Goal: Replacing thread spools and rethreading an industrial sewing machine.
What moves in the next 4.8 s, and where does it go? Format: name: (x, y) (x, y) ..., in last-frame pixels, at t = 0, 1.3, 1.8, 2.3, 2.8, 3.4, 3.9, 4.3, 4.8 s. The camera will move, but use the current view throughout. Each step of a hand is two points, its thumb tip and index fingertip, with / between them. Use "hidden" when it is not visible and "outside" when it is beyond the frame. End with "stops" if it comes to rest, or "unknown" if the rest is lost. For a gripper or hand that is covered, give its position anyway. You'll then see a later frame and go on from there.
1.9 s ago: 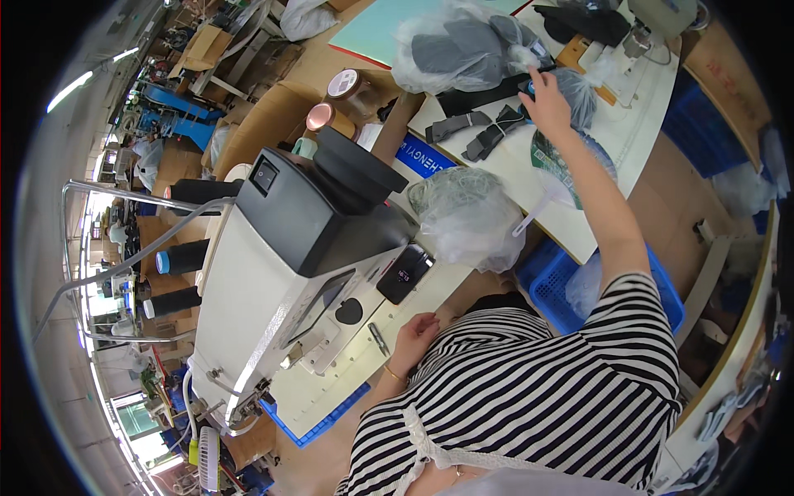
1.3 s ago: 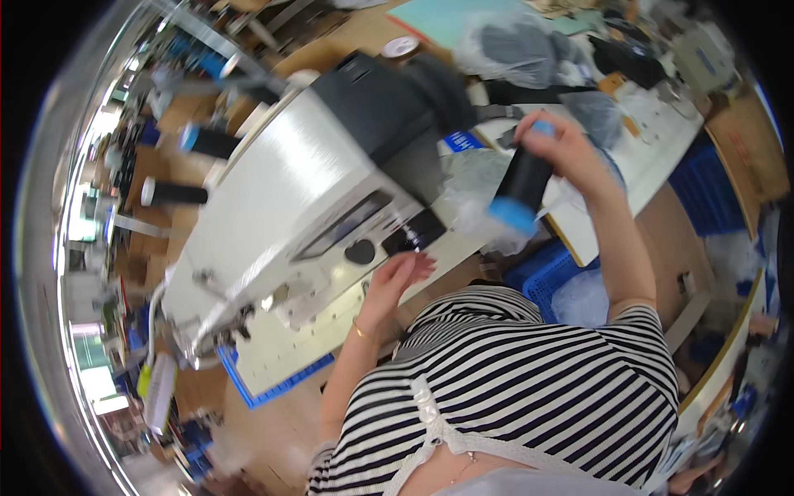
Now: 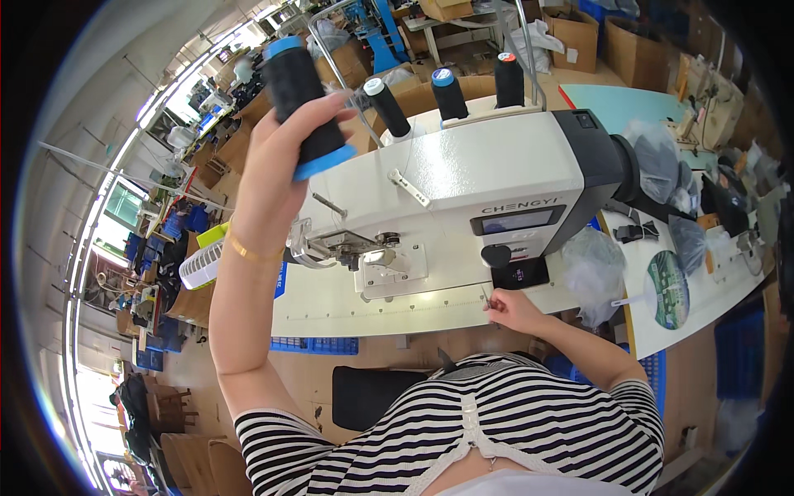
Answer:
black thread spool with blue cone: (304, 109) (302, 123) (299, 136) (289, 144) (278, 153) (296, 129) (297, 132) (311, 132) (301, 138)
black thread spool with white cone: (388, 108) (388, 108) (388, 108) (390, 111) (404, 66) (678, 237) (650, 231) stops
small metal thread snips: (485, 300) (498, 143) (395, 113) (373, 97) (382, 51) (679, 212) (653, 225) (474, 318) (462, 288)
left hand: (328, 96)/(339, 101) (316, 117)/(323, 118) (312, 127)/(324, 127) unknown
right hand: (492, 313)/(496, 309) (502, 156)/(503, 142) (395, 123)/(407, 111) (374, 106)/(382, 82) (384, 57)/(406, 30) (678, 215)/(689, 215) (652, 226)/(669, 221) (480, 321)/(482, 318) (449, 321)/(431, 308)

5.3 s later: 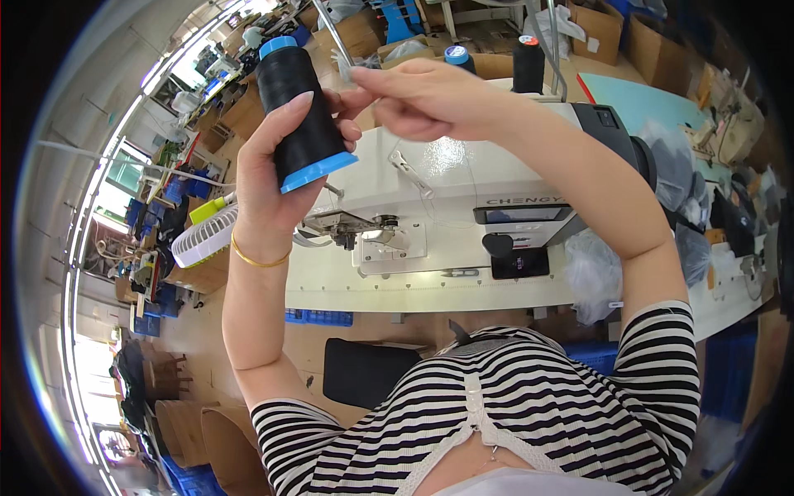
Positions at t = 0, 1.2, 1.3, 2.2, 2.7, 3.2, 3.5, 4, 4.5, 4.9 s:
black thread spool with blue cone: (301, 115) (383, 75) (393, 68) (383, 77) (399, 92) stops
thin black thread strand: (352, 77) (478, 1) (480, 2) (414, 39) outside outside outside outside outside outside
left hand: (291, 98)/(328, 94) (405, 88)/(380, 53) (410, 80)/(384, 45) (401, 83)/(394, 63) outside outside outside outside outside outside
right hand: (357, 72)/(356, 124) outside/(489, 2) outside/(488, 2) (426, 41)/(430, 45) (378, 3)/(392, 13) outside outside outside outside outside

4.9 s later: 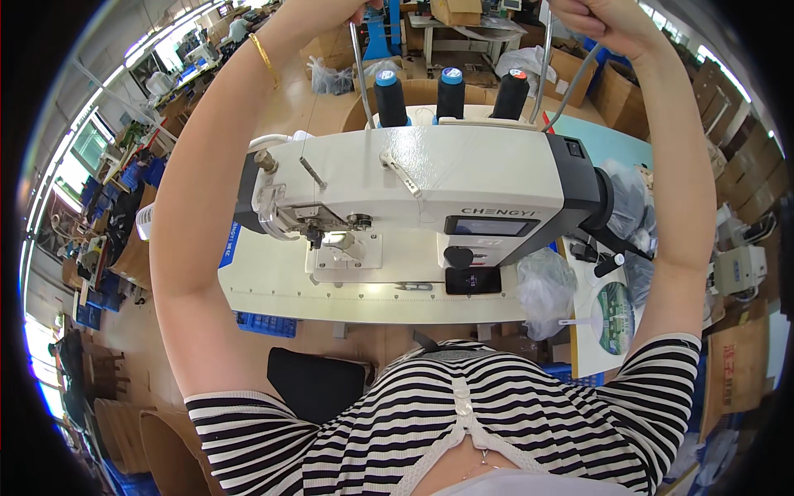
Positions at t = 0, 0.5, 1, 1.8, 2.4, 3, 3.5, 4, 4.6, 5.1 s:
thin black thread strand: outside (544, 15) (562, 51) (448, 12) outside outside outside (409, 5) (405, 2) outside
left hand: outside outside outside (443, 1)/(450, 28) outside outside outside/(390, 3) (403, 8)/(392, 15) outside/(395, 15) outside
right hand: outside (556, 16)/(558, 36) (568, 53)/(568, 72) (455, 16)/(463, 39) (532, 81)/(529, 82) outside outside/(398, 1) (413, 0)/(424, 15) outside outside

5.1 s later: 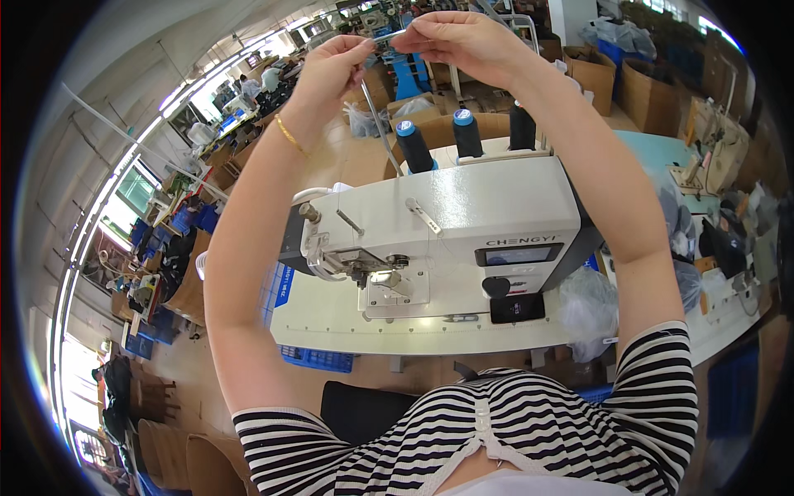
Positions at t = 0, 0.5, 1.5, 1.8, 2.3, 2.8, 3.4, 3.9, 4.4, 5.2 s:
thin black thread strand: (383, 43) (380, 45) (386, 44) (396, 44) (385, 50) (385, 51) (398, 48) (412, 47) stops
left hand: (371, 40)/(376, 46) (378, 46)/(378, 44) (382, 36)/(385, 43) (387, 38)/(389, 45) (377, 39)/(383, 48) (383, 50)/(384, 51) (376, 49)/(380, 54) (378, 57)/(385, 61) (411, 46)/(422, 53) (375, 62)/(381, 64)
right hand: (419, 26)/(404, 36) (383, 52)/(382, 50) (386, 56)/(386, 48) (393, 57)/(392, 52) (389, 53)/(390, 57) (389, 48)/(388, 45) (410, 44)/(410, 46) (456, 28)/(445, 33) (427, 43)/(430, 45) (454, 28)/(450, 31)

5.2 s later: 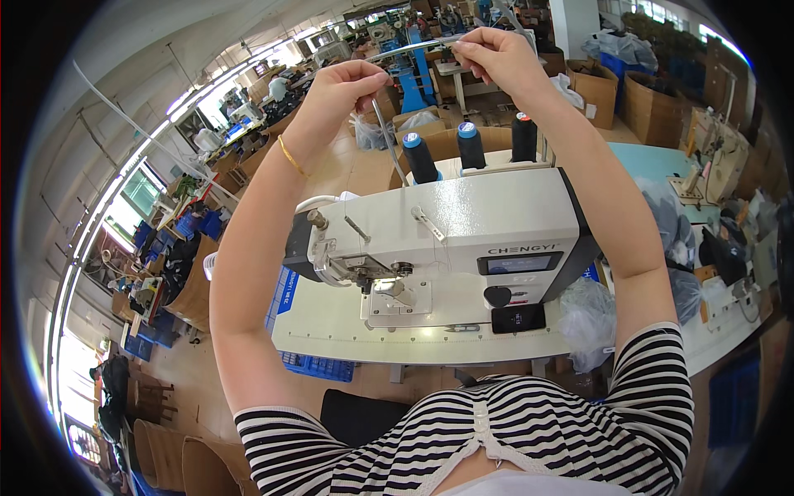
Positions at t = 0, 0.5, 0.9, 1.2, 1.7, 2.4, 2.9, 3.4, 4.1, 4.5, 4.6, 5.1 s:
thin black thread strand: (421, 61) (400, 67) (403, 69) (406, 66) (416, 58) (400, 57) (379, 64) (379, 66) (388, 64) (397, 62) (388, 66) (388, 69)
left hand: (384, 75)/(389, 78) (386, 71)/(392, 76) (391, 69)/(395, 72) (397, 69)/(402, 72) (399, 56)/(405, 64) (397, 57)/(403, 59) (380, 53)/(384, 61) (371, 54)/(375, 63) (384, 69)/(387, 70) (379, 71)/(383, 76) (377, 73)/(380, 78) (388, 67)/(389, 65)
right hand: (458, 44)/(454, 47) (411, 56)/(404, 56) (412, 64)/(410, 66) (420, 59)/(423, 67) (432, 56)/(435, 52) (409, 72)/(409, 65) (395, 72)/(395, 66) (385, 71)/(385, 73) (389, 62)/(390, 56) (400, 53)/(400, 55) (409, 40)/(399, 48) (398, 72)/(400, 65)

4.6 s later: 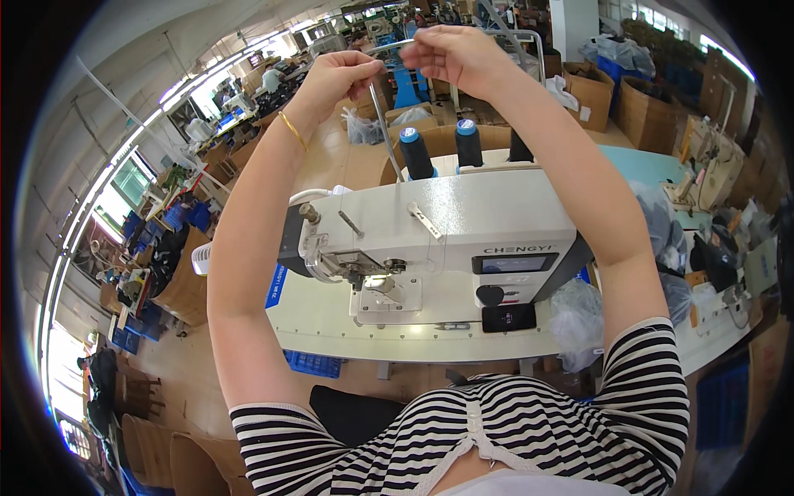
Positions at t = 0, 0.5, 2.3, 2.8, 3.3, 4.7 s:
thin black thread strand: (393, 57) (393, 60) (426, 76) (406, 82) (398, 81) (411, 77)
left hand: (381, 64)/(384, 70) (393, 58)/(394, 56) (409, 84)/(411, 87) (405, 80)/(407, 80) (391, 83)/(391, 90) (397, 77)/(403, 81)
right hand: (417, 32)/(406, 40) (404, 64)/(406, 57) (453, 77)/(441, 92) (424, 98)/(416, 92) (418, 102)/(416, 95) (424, 78)/(424, 70)

